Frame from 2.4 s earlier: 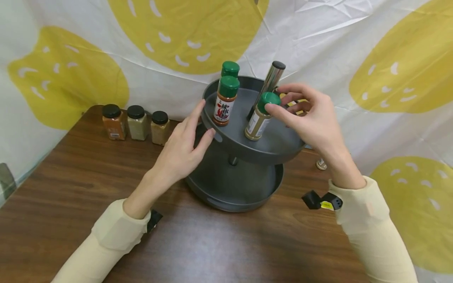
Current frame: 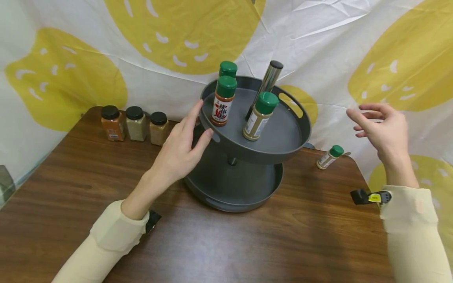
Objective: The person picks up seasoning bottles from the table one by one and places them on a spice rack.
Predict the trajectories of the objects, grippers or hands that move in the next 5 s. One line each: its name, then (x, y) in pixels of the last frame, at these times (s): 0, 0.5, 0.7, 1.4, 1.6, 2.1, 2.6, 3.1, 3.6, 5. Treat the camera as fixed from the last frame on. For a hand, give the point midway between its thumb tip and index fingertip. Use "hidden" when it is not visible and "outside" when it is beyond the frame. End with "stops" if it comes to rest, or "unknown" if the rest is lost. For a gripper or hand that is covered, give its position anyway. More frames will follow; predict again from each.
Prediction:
green-capped bottle of beige seasoning: (329, 157) (329, 157) (329, 157) (329, 157) (329, 157) (321, 156) (324, 155) (335, 146) (342, 130) (331, 92)
right hand: (348, 113) (343, 124) (341, 130) (332, 140) (332, 142) (328, 149) (330, 148) (341, 137) (350, 121) (350, 81)

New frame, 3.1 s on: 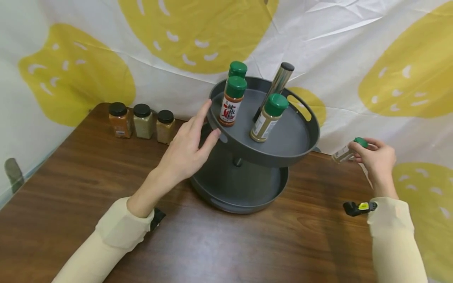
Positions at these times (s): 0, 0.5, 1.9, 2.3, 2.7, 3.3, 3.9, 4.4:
green-capped bottle of beige seasoning: (348, 151) (356, 136) (356, 98) (330, 94) (311, 97) (295, 106) stops
right hand: (349, 141) (359, 125) (363, 85) (335, 81) (314, 85) (299, 93) (297, 94) (301, 94)

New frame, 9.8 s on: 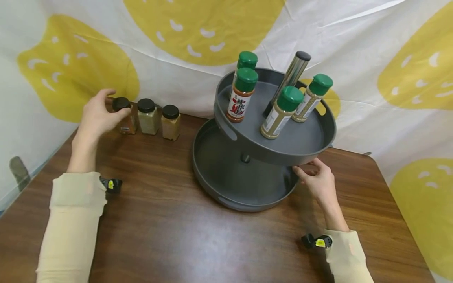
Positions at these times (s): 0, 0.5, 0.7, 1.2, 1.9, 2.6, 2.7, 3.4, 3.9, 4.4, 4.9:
black-capped jar of orange spice: (125, 117) (126, 117) (126, 116) (124, 117) (118, 106) (138, 101) (143, 102) (174, 110) (193, 120) (207, 128) (213, 130)
left hand: (131, 101) (133, 105) (133, 106) (132, 107) (128, 94) (145, 91) (150, 92) (178, 100) (197, 110) (212, 120) (217, 121)

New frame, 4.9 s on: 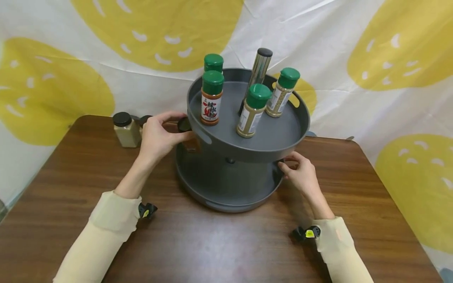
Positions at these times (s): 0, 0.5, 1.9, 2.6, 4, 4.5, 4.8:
left hand: (195, 126) (199, 123) (202, 125) (196, 116) (151, 95) (133, 92) (129, 96)

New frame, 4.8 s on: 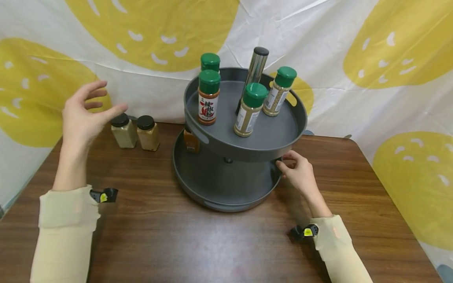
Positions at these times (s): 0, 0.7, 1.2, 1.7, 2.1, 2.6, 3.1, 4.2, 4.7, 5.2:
black-capped jar of pale green spice: (124, 131) (124, 131) (124, 131) (124, 132) (122, 132) (118, 131) (114, 122) (139, 120) (154, 129) (171, 137)
left hand: (126, 96) (129, 109) (133, 116) (135, 122) (133, 122) (129, 119) (126, 111) (148, 109) (165, 116) (182, 126)

